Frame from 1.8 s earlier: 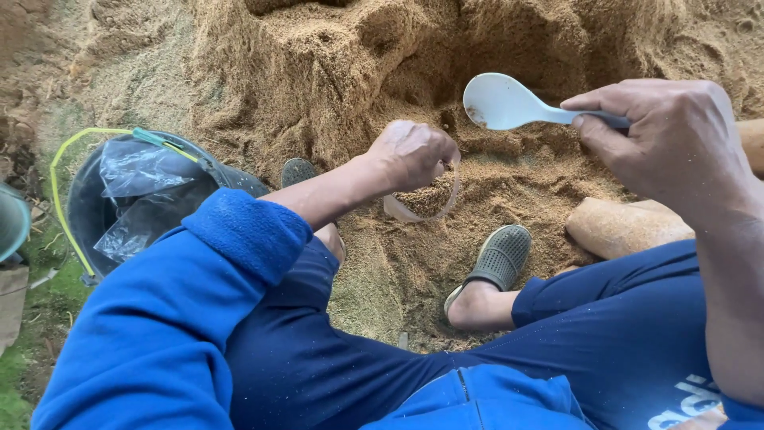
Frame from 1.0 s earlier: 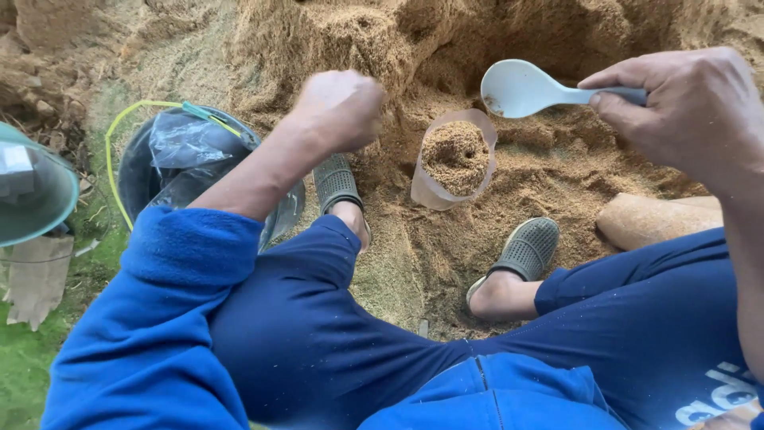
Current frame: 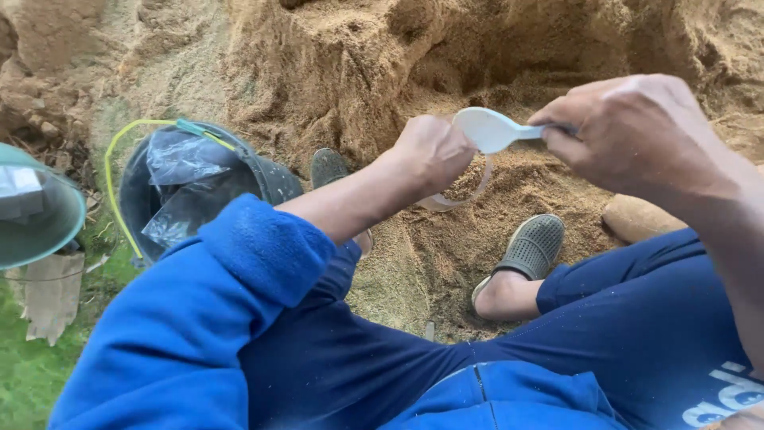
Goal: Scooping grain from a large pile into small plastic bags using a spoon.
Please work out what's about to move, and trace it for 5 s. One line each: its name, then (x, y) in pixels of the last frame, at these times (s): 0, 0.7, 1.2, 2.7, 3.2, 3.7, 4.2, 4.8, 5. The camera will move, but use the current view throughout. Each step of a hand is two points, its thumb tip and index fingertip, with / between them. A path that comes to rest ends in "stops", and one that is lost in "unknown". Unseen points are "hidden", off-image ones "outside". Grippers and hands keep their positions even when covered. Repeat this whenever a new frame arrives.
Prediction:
white plastic spoon: (507, 130) (513, 125) (508, 126) (485, 131) (521, 93) (520, 71) (496, 66) (451, 93) (474, 73)
clear plastic bag of grain: (457, 179) (455, 174) (457, 174) (437, 175) (457, 167) (460, 169) (452, 179) (458, 170) (455, 170)
left hand: (451, 148)/(437, 149) (437, 158)/(423, 160) (444, 158)/(430, 163) (239, 336)/(240, 326) (423, 176)/(405, 170) (442, 206)/(413, 171) (418, 175)/(417, 181) (421, 171)/(423, 170) (420, 166)/(419, 168)
right hand: (550, 123)/(540, 117) (564, 121)/(550, 109) (560, 123)/(546, 110) (534, 117)/(527, 109) (575, 91)/(561, 81) (560, 81)/(547, 73) (511, 87)/(508, 75) (472, 107)/(467, 93) (504, 86)/(497, 68)

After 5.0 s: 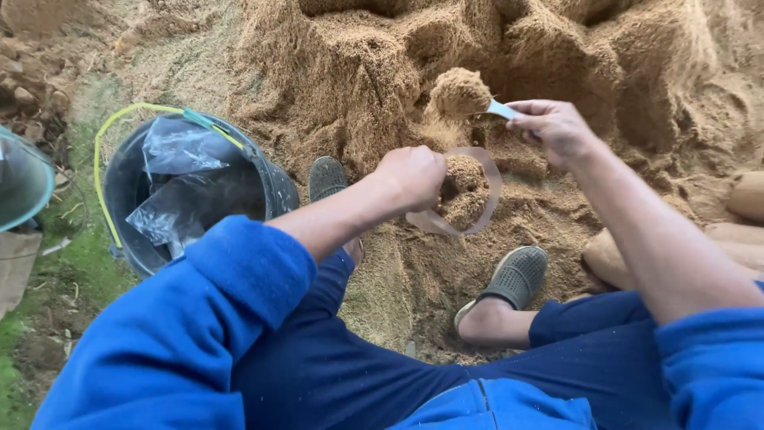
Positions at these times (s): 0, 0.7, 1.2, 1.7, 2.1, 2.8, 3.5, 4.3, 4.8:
white plastic spoon: (487, 105) (505, 158) (486, 181) (480, 191) (535, 137) hidden hidden (576, 223) hidden
clear plastic bag of grain: (460, 192) (453, 197) (451, 198) (454, 200) (452, 193) (452, 188) (451, 181) (589, 141) outside
left hand: (428, 183)/(425, 184) (423, 192)/(425, 185) (426, 184)/(423, 180) (429, 179)/(425, 177) (417, 176)/(423, 149) (412, 189)/(400, 193) (412, 170)/(389, 172) (556, 106)/(506, 143) outside
right hand: (513, 121)/(509, 104) (570, 183)/(551, 176) (536, 197)/(521, 200) (519, 192)/(512, 203) (576, 161)/(569, 143) (483, 172)/(486, 181) (494, 169)/(498, 179) (650, 139)/(635, 157) outside

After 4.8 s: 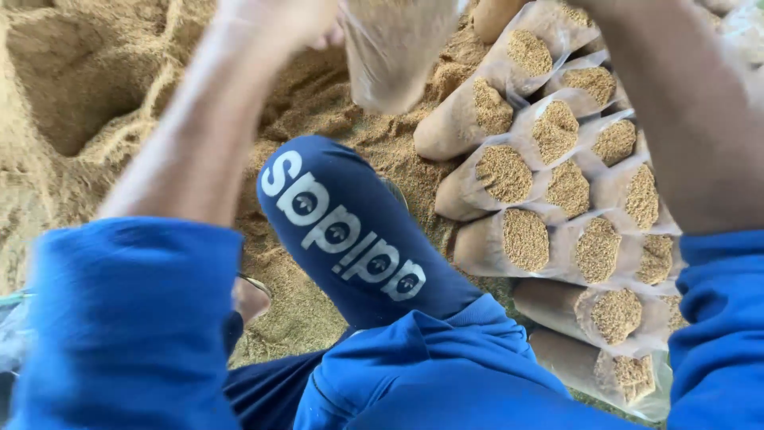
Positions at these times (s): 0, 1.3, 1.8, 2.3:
clear plastic bag of grain: (394, 45) outside (741, 378) (605, 302)
left hand: outside/(335, 28) outside (722, 394)/(690, 376) (574, 303)/(567, 285)

